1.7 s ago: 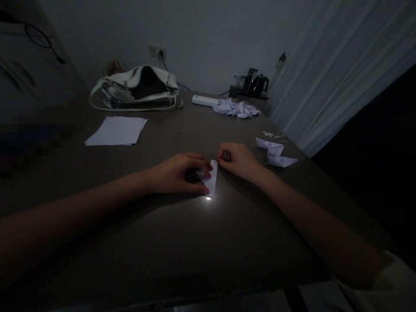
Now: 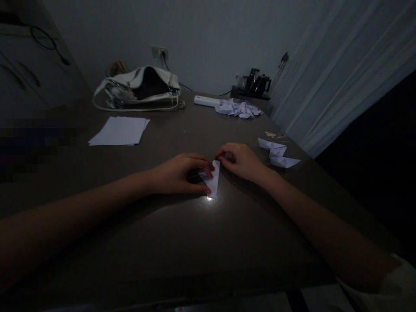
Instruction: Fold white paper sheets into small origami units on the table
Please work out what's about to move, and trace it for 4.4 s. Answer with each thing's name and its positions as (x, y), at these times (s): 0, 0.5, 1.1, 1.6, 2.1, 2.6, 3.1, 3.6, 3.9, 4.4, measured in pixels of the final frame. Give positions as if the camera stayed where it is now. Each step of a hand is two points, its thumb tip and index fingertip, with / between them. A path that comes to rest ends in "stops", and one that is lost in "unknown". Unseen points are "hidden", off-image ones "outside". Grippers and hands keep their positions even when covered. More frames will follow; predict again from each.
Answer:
folded white origami paper: (212, 179) (212, 179) (211, 171) (211, 171) (209, 169) (207, 166) (207, 167) (208, 166) (208, 165) (207, 163)
left hand: (209, 193)/(212, 180) (210, 192)/(213, 179) (213, 189)/(217, 166) (213, 188)/(216, 164) (211, 183)/(212, 162) (213, 176)/(210, 161) (213, 175)/(211, 160) (211, 173)/(211, 160) (209, 169)/(211, 157) (205, 163)/(212, 149)
right hand: (222, 159)/(217, 159) (217, 159)/(218, 160) (219, 151)/(223, 152) (220, 152)/(222, 148) (218, 150)/(221, 148) (212, 164)/(214, 145) (212, 164)/(214, 145) (213, 164)/(214, 144) (214, 163)/(215, 143) (216, 161)/(217, 157)

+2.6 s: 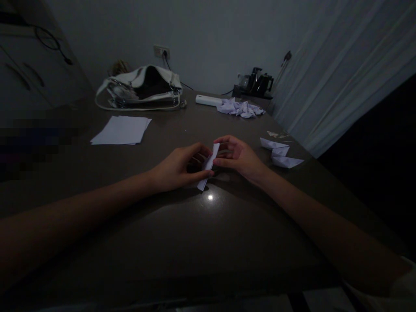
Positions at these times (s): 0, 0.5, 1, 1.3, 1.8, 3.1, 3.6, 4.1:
folded white origami paper: (209, 166) (209, 167) (209, 166) (210, 165) (209, 162) (210, 160) (212, 157) (213, 161)
left hand: (215, 176)/(212, 160) (214, 175)/(213, 160) (212, 173)/(213, 160) (211, 169)/(213, 157) (207, 163)/(214, 149) (206, 173)/(213, 157) (211, 165)/(209, 162) (210, 167)/(212, 163)
right hand: (213, 164)/(215, 145) (214, 164)/(215, 144) (215, 164)/(216, 144) (215, 163)/(217, 142) (217, 161)/(218, 157) (211, 170)/(206, 166) (210, 162)/(212, 170) (210, 160)/(211, 158)

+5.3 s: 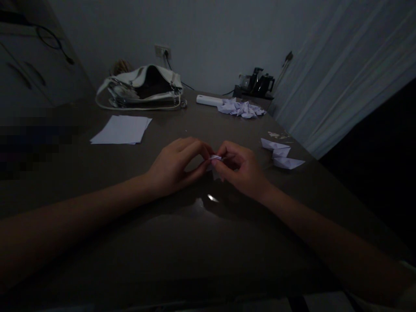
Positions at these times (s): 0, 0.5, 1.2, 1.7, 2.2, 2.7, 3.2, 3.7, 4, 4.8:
folded white origami paper: (215, 163) (214, 164) (212, 161) (209, 163) (209, 162) (205, 164) (205, 160) (204, 160) (204, 161) (222, 161)
left hand: (208, 164)/(207, 161) (210, 166)/(208, 163) (207, 156)/(207, 156) (207, 157)/(203, 164) (207, 158)/(203, 163) (210, 160)/(203, 162) (210, 160)/(205, 159) (208, 162)/(206, 161) (212, 163)/(205, 161) (211, 180)/(219, 160)
right hand: (211, 162)/(218, 164) (211, 165)/(220, 164) (211, 160)/(214, 154) (216, 156)/(213, 151) (219, 151)/(214, 150) (213, 156)/(212, 149) (212, 159)/(213, 148) (211, 161)/(212, 150) (217, 154)/(219, 142) (230, 145)/(229, 134)

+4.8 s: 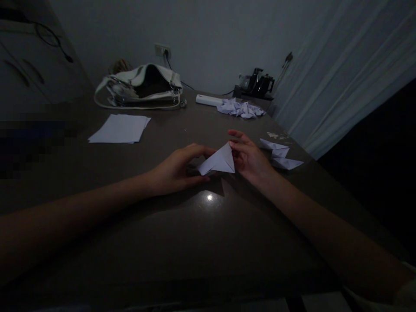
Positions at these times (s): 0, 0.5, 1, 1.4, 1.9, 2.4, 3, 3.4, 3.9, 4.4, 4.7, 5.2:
folded white origami paper: (220, 161) (217, 169) (212, 170) (210, 170) (208, 172) (210, 174) (216, 170) (218, 167) (214, 173) (211, 175) (210, 177) (214, 172)
left hand: (209, 179)/(218, 160) (210, 166)/(211, 164) (210, 167)/(208, 168) (211, 168)/(206, 170) (207, 168)/(202, 173) (210, 173)/(203, 173) (211, 168)/(206, 168) (210, 167)/(209, 166) (210, 166)/(207, 166) (209, 164)/(208, 158) (210, 165)/(211, 162) (208, 161)/(203, 164)
right hand: (229, 144)/(228, 133) (216, 156)/(212, 151) (210, 169)/(209, 160) (212, 165)/(209, 163) (209, 167)/(209, 169) (207, 169)/(208, 168) (212, 157)/(213, 156) (217, 147)/(214, 149) (213, 158)/(202, 148) (208, 168)/(198, 147) (209, 166)/(199, 147) (211, 160)/(212, 163)

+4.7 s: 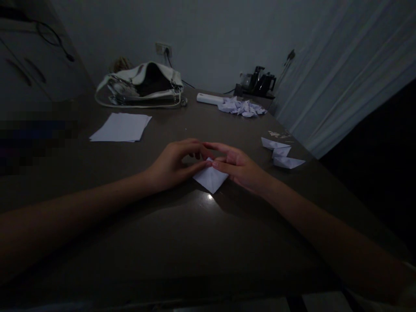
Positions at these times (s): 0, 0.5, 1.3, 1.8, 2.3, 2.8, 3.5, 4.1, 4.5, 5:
left hand: (210, 164)/(211, 161) (209, 160)/(204, 163) (205, 170)/(205, 172) (205, 173)/(206, 177) (203, 177)/(205, 178) (207, 181)/(204, 179) stops
right hand: (210, 164)/(200, 145) (211, 159)/(212, 162) (213, 170)/(214, 171) (218, 174)/(218, 173) (223, 184)/(222, 184) (214, 179)/(215, 178) (220, 192)/(223, 188) (222, 176)/(224, 176) (220, 171)/(221, 171) (220, 174)/(225, 174)

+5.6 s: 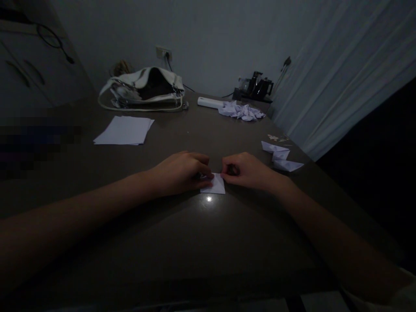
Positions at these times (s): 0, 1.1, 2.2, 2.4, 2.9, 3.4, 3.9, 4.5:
left hand: (208, 183)/(210, 180) (208, 183)/(211, 181) (209, 188)/(218, 189) (211, 186)/(214, 184) stops
right hand: (224, 176)/(228, 176) (227, 194)/(228, 195) (226, 173)/(222, 174) (226, 171)/(222, 170) (227, 170)/(225, 170) (225, 176)/(225, 176) (226, 179)/(225, 180) (225, 183)/(226, 183)

